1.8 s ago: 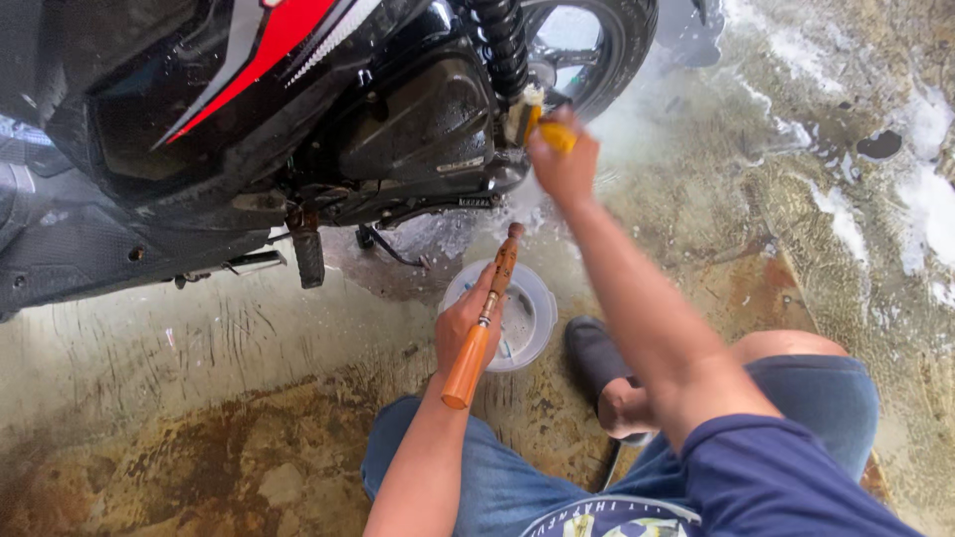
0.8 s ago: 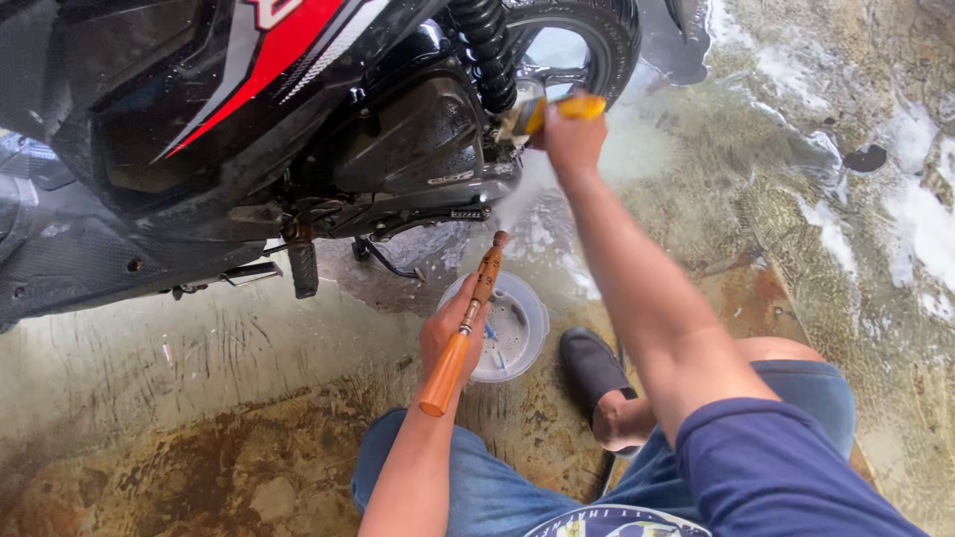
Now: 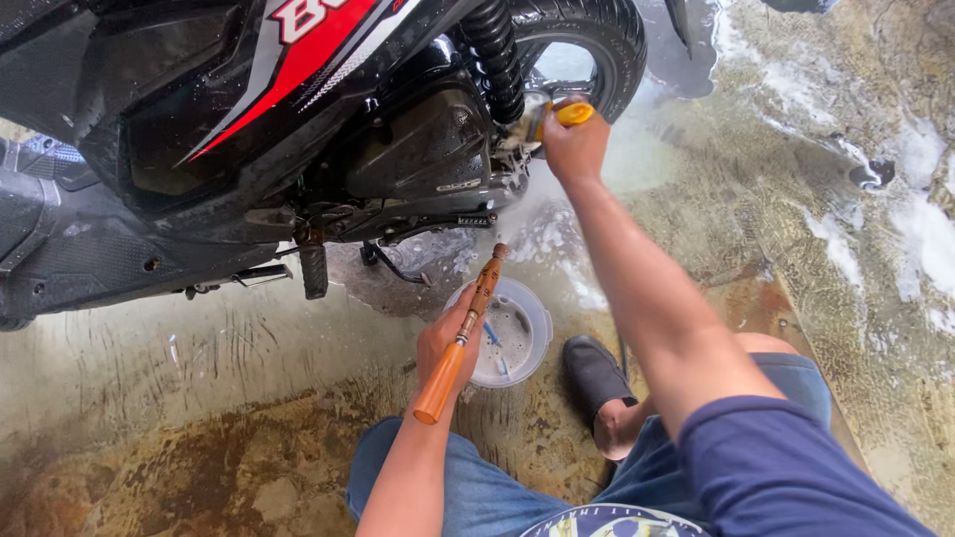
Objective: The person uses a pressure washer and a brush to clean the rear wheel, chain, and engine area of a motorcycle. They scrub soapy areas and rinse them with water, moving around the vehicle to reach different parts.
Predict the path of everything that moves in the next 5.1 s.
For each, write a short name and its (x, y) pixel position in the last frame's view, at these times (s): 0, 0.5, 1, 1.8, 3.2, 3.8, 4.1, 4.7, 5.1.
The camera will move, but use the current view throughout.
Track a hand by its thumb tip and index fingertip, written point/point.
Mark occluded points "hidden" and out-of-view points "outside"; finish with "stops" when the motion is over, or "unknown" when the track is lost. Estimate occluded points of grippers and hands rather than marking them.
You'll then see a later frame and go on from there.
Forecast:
orange pressure washer spray gun: (463, 333) (476, 335) (466, 333) (461, 340) (479, 331) (496, 325) (508, 323) (510, 327) (534, 337)
yellow-handled paintbrush: (552, 116) (551, 154) (585, 254) (539, 280) (600, 251) (544, 307) (545, 309) (517, 310) (514, 313)
left hand: (481, 319)/(474, 284) (495, 320)/(485, 282) (483, 320)/(464, 286) (480, 326)/(461, 287) (494, 319)/(475, 285) (510, 315)/(490, 280) (522, 312)/(504, 277) (522, 311)/(508, 273) (542, 318)/(521, 276)
right hand: (541, 126)/(545, 131) (549, 143)/(550, 145) (591, 246)/(588, 247) (533, 273)/(536, 280) (612, 248)/(609, 247) (545, 308)/(548, 306) (542, 306)/(554, 294) (517, 319)/(519, 310) (522, 321)/(514, 310)

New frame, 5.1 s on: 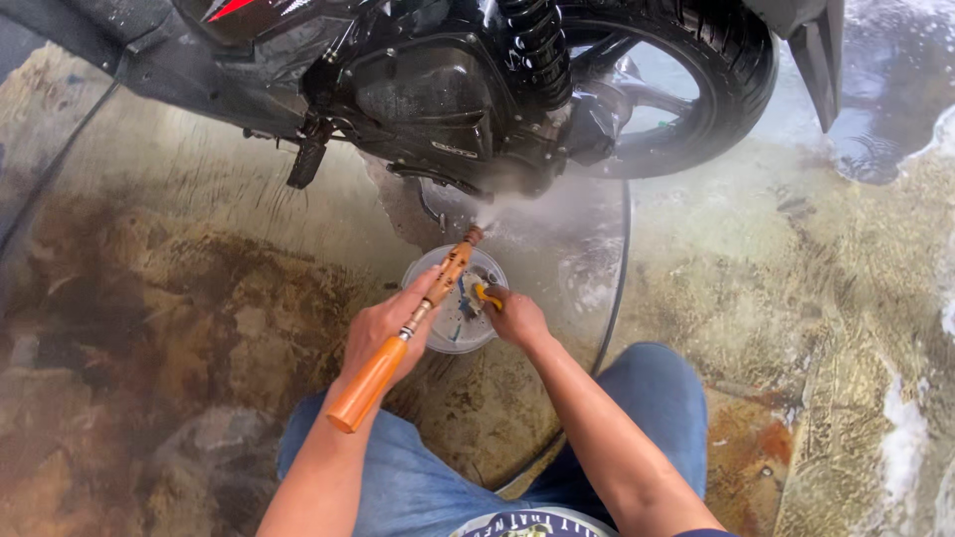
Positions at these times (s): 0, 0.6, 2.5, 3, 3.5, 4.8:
orange pressure washer spray gun: (413, 322) (351, 322) (306, 293) (312, 276) stops
yellow-handled paintbrush: (483, 294) (464, 284) hidden hidden hidden (360, 47)
left hand: (436, 311)/(435, 264) (370, 311)/(354, 270) (311, 281)/(297, 249) (317, 268)/(300, 230) (307, 261)/(293, 228) (308, 263)/(292, 227)
right hand: (484, 304)/(488, 291) (469, 283)/(465, 271) unknown

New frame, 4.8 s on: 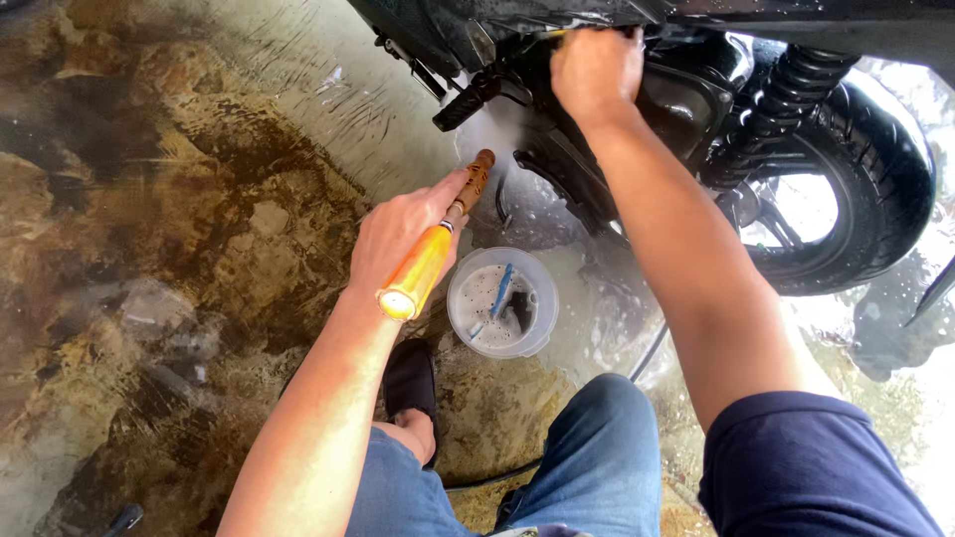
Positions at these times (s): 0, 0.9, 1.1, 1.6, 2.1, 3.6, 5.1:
orange pressure washer spray gun: (446, 225) (506, 185) (530, 162) (498, 181) (499, 146) (493, 102) (519, 106)
yellow-handled paintbrush: (561, 33) (669, 49) (666, 43) (657, 27) (637, 33) (623, 49) (623, 41)
left hand: (457, 214)/(461, 172) (521, 167)/(531, 118) (548, 148)/(558, 92) (530, 163)/(536, 98) (534, 134)/(521, 83) (516, 85)/(516, 98) (543, 83)/(550, 98)
right hand: (562, 58)/(572, 55) (663, 35)/(678, 33) (657, 36)/(676, 27) (627, 59)/(651, 34) (643, 75)/(633, 53) (637, 85)/(622, 57) (633, 84)/(620, 47)

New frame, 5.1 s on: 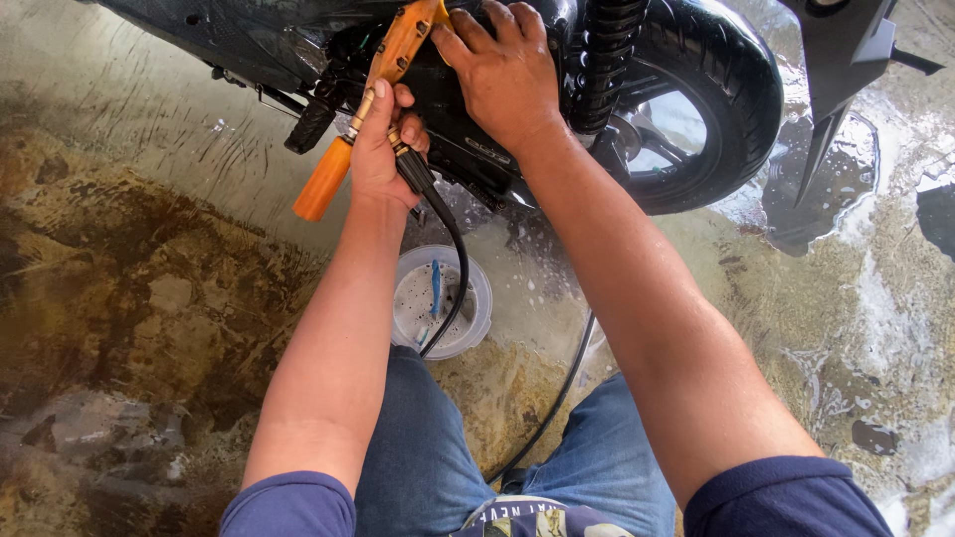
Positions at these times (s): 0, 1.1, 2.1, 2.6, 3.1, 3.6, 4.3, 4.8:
orange pressure washer spray gun: (363, 110) (233, 244) (282, 366) (212, 289) outside hidden hidden hidden
yellow-handled paintbrush: (442, 15) (433, 208) (411, 278) (373, 279) (301, 343) (376, 392) (681, 481) (923, 394)
clear plastic soap bucket: (439, 301) (439, 301) (419, 283) (378, 269) (301, 327) (372, 363) (701, 454) outside
left hand: (377, 81)/(393, 93) (273, 226)/(237, 178) (304, 343)/(267, 301) (222, 258)/(176, 223) outside unknown
right hand: (468, 56)/(441, 22) (466, 207)/(468, 195) (453, 294)/(451, 281) (425, 281)/(422, 270) (374, 318)/(376, 319) (471, 315)/(466, 309) (775, 368)/(713, 356) outside/(940, 295)

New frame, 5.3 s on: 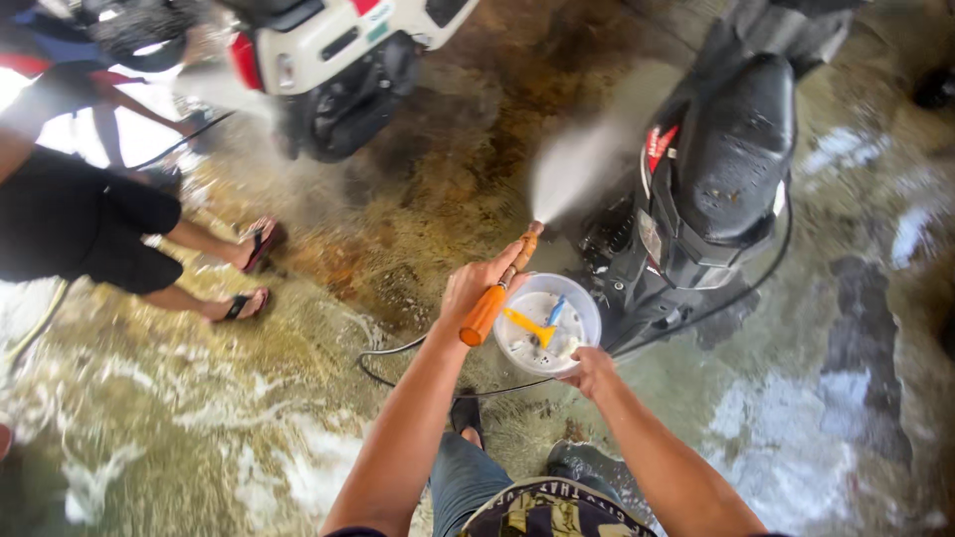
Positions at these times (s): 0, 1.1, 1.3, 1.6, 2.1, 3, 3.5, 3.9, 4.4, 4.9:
orange pressure washer spray gun: (503, 282) (479, 415) (481, 443) (503, 446) (642, 439) (755, 420) (750, 441) (690, 440) (559, 427) (445, 339)
yellow-handled paintbrush: (534, 330) (541, 404) (534, 413) (546, 425) (614, 422) (750, 433) (709, 422) (647, 420) (550, 406) (490, 352)
clear plastic soap bucket: (546, 324) (555, 396) (548, 405) (560, 419) (629, 414) (762, 425) (717, 410) (654, 410) (562, 396) (466, 313)
left hand: (528, 281)/(521, 245) (514, 419)/(498, 374) (516, 444)/(502, 397) (535, 451)/(518, 404) (675, 444)/(654, 392) (775, 416)/(746, 377) (775, 437)/(748, 393) (719, 438)/(697, 393) (580, 431)/(574, 386) (457, 342)/(462, 299)
right hand: (569, 351)/(565, 348) (583, 426)/(581, 422) (578, 437)/(576, 433) (592, 452)/(589, 450) (665, 449)/(656, 445) (801, 461)/(788, 455) (756, 438)/(741, 431) (694, 432)/(681, 423) (587, 414)/(582, 410) (488, 339)/(485, 336)

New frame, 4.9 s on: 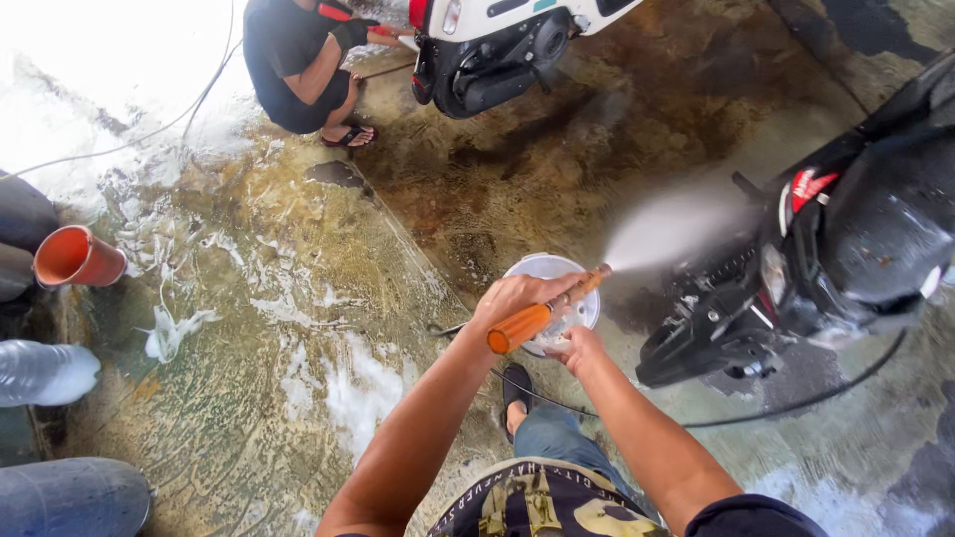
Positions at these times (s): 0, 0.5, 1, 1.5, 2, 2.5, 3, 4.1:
orange pressure washer spray gun: (551, 307) (477, 222) (520, 198) (602, 260) (756, 358) (808, 417) (892, 441) outside
yellow-handled paintbrush: (562, 346) (523, 282) (555, 303) (601, 350) (716, 465) (792, 483) (928, 500) outside
clear plastic soap bucket: (551, 301) (532, 277) (571, 304) (620, 355) (735, 473) (819, 498) outside outside
left hand: (562, 314)/(580, 276) (501, 225)/(511, 193) (538, 204)/(558, 179) (626, 269)/(641, 243) (784, 365)/(789, 322) (827, 429)/(819, 380) (905, 449)/(891, 407) outside
right hand: (565, 333)/(560, 330) (550, 302)/(550, 294) (571, 334)/(571, 341) (614, 396)/(612, 396) (734, 526)/(737, 514) outside outside outside

